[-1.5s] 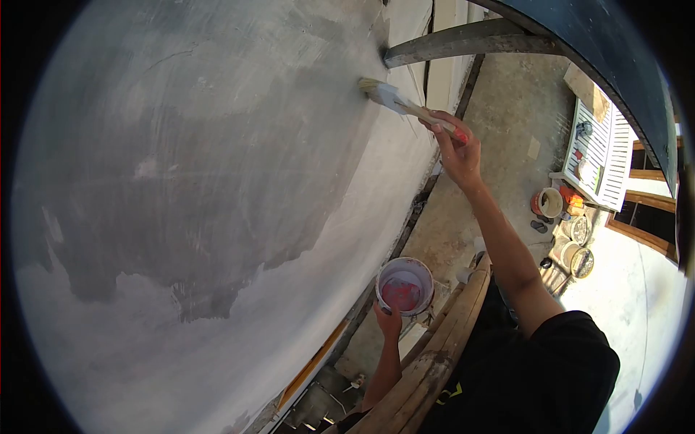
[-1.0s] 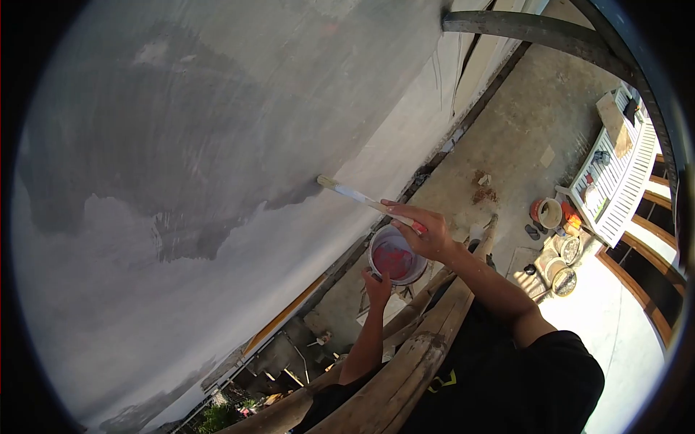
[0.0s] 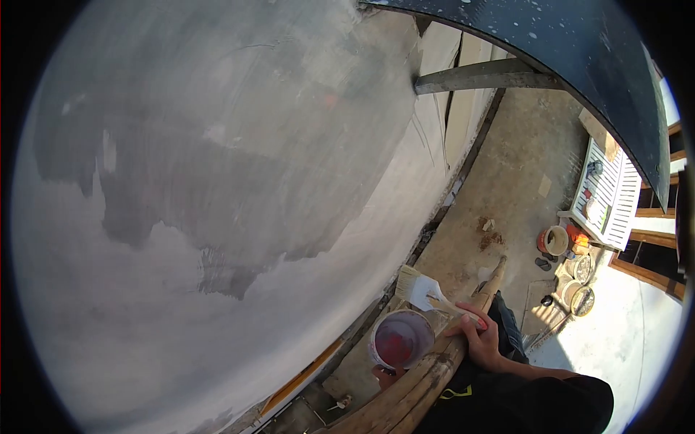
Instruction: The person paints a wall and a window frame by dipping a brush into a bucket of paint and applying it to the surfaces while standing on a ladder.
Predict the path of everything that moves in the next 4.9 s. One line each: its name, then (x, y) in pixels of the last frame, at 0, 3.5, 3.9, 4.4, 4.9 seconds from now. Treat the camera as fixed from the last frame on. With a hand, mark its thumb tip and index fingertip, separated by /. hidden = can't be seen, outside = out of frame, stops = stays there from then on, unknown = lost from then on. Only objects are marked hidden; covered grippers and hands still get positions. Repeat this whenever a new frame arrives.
wooden paintbrush with red-tipped handle: (439, 303) (459, 336) (461, 321) (476, 313) (492, 310)
small paint bucket with red bottom: (402, 341) (424, 342) (411, 335) (425, 314) (433, 269)
left hand: (392, 366)/(381, 369) (399, 361)/(387, 356) (394, 359)/(388, 359) (407, 314)/(398, 312) (433, 259)/(430, 248)
right hand: (465, 314)/(459, 301) (464, 339)/(454, 336) (460, 333)/(446, 319) (488, 318)/(479, 303) (491, 313)/(490, 298)

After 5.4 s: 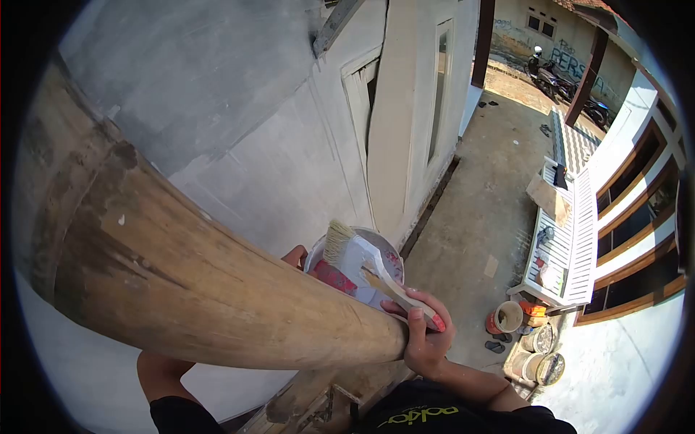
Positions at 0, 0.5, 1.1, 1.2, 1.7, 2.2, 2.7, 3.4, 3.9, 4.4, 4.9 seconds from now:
wooden paintbrush with red-tipped handle: (382, 281) (370, 289) (362, 141) (351, 99) (273, 158) (346, 71) (322, 177) (340, 286) (334, 289) (347, 294) (347, 300)
small paint bucket with red bottom: (354, 267) (330, 258) (327, 273) (325, 287) (331, 306) (335, 306) (319, 294) (320, 292) (320, 289) (326, 294) (334, 300)
left hand: (313, 272)/(309, 264) (297, 266)/(287, 260) (297, 292)/(287, 291) (300, 308)/(288, 309) (311, 327)/(300, 330) (314, 326)/(303, 328) (299, 317)/(290, 319) (314, 310)/(297, 315) (316, 310)/(299, 312) (315, 312)/(298, 315) (318, 315)/(303, 318)
right hand: (410, 312)/(406, 291) (407, 319)/(402, 301) (384, 152)/(378, 144) (363, 111)/(363, 101) (288, 168)/(286, 151) (347, 80)/(350, 73) (341, 173)/(335, 168) (351, 293)/(345, 291) (346, 300)/(340, 297) (350, 292)/(346, 291) (354, 298)/(352, 297)

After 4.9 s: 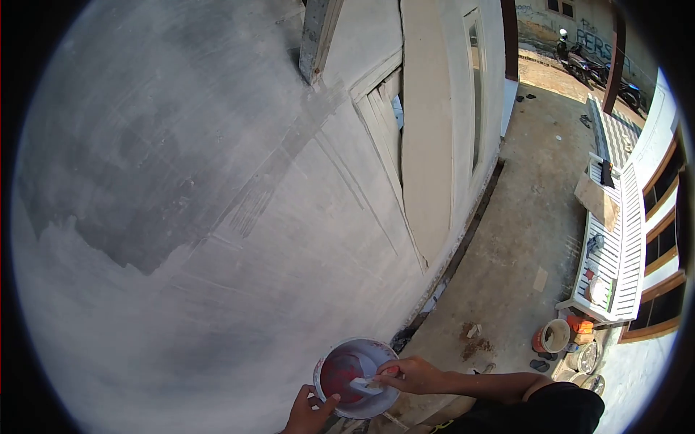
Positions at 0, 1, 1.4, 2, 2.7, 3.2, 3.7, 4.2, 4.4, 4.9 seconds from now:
wooden paintbrush with red-tipped handle: (370, 382) (372, 389) (373, 388) (373, 389) (374, 386) (376, 384) (377, 391) (382, 335) (373, 234) (362, 152)
left hand: (337, 396)/(323, 394) (339, 403)/(325, 399) (337, 403)/(324, 398) (339, 405)/(327, 399) (339, 402)/(326, 400) (337, 403)/(324, 401) (338, 406)/(324, 403) stops
right hand: (377, 382)/(377, 376) (378, 391)/(377, 384) (378, 389)/(378, 382) (379, 390)/(380, 383) (379, 388)/(382, 382) (381, 385)/(382, 379) (379, 392)/(382, 386) (393, 321)/(394, 317) (389, 233)/(388, 225) (380, 146)/(378, 144)

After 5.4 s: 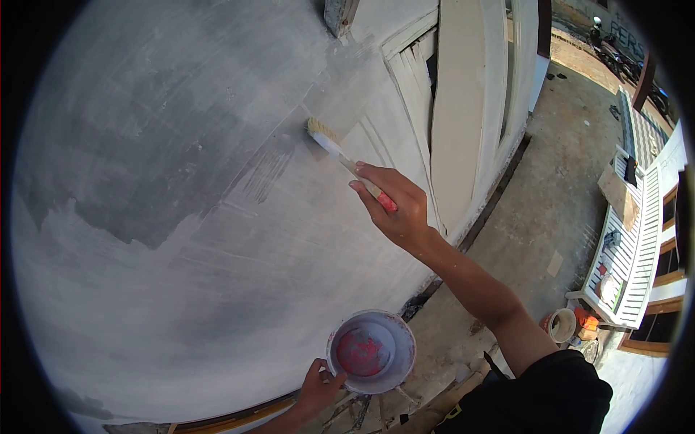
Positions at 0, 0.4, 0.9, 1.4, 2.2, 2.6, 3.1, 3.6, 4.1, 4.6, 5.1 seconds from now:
wooden paintbrush with red-tipped handle: (349, 164) (390, 145) (336, 220) (425, 129) (421, 148) (361, 223) (429, 149) (366, 225) (385, 199) (398, 188) (341, 244)
right hand: (358, 180)/(362, 167) (405, 150)/(405, 141) (347, 237)/(349, 221) (433, 139)/(435, 133) (430, 156)/(430, 149) (372, 234)/(373, 220) (431, 162)/(435, 155) (381, 234)/(378, 222) (390, 220)/(393, 205) (411, 196)/(413, 185) (352, 264)/(354, 247)

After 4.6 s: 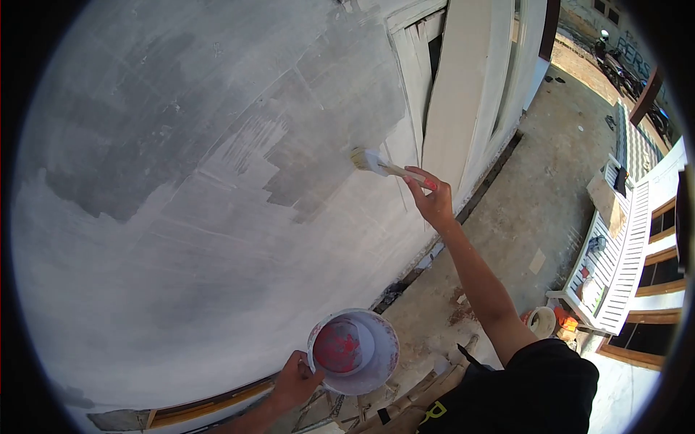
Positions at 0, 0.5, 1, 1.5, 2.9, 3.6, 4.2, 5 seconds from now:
wooden paintbrush with red-tipped handle: (392, 169) (328, 225) (418, 130) (266, 240) (242, 250) (317, 142) (336, 128) (299, 158)
right hand: (406, 179)/(408, 167) (339, 248)/(343, 230) (414, 150)/(421, 140) (285, 254)/(284, 235) (250, 276)/(252, 254) (318, 169)/(327, 149) (355, 137)/(358, 124) (325, 163)/(325, 148)

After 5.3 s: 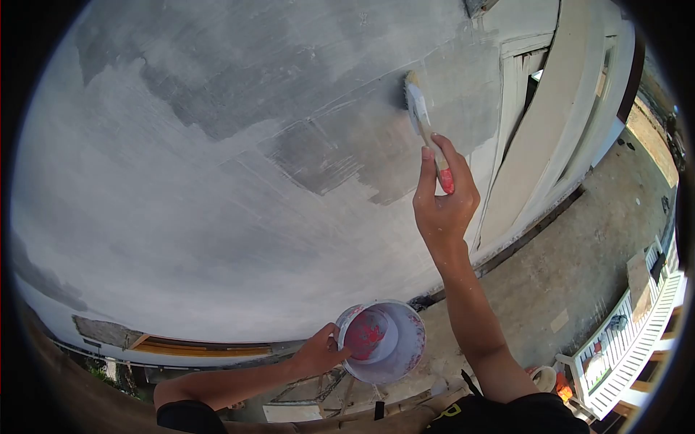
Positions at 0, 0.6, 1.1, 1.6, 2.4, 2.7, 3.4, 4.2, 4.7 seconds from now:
wooden paintbrush with red-tipped handle: (427, 130) (456, 122) (328, 209) (451, 156) (456, 174) (346, 237) (395, 217) (391, 222) (448, 196)
right hand: (423, 155)/(435, 139) (474, 135)/(473, 126) (342, 234)/(343, 214) (447, 179)/(457, 165) (445, 197)/(454, 185) (358, 259)/(360, 241) (392, 240)/(401, 225) (390, 245)/(397, 232) (447, 216)/(456, 205)

